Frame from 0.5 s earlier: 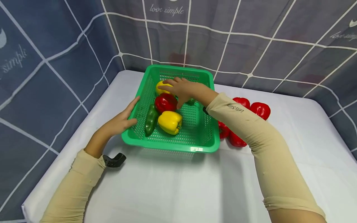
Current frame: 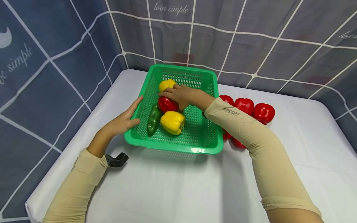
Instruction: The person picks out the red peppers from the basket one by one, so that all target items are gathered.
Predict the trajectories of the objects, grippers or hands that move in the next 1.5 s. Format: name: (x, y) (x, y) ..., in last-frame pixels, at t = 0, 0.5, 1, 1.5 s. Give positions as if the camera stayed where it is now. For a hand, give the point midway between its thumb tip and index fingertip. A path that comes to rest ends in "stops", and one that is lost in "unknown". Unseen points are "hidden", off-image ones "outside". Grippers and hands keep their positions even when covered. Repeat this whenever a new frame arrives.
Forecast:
red bell pepper: (168, 103) (169, 103) (174, 98) (195, 92)
right hand: (166, 104) (168, 104) (172, 98) (191, 91)

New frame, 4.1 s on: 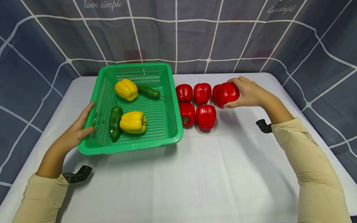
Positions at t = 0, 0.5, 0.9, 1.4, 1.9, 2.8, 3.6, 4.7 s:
red bell pepper: (228, 95) (229, 98) (229, 101) (228, 104) (227, 107) (226, 110) stops
right hand: (227, 95) (228, 98) (228, 101) (227, 104) (226, 107) (225, 111) stops

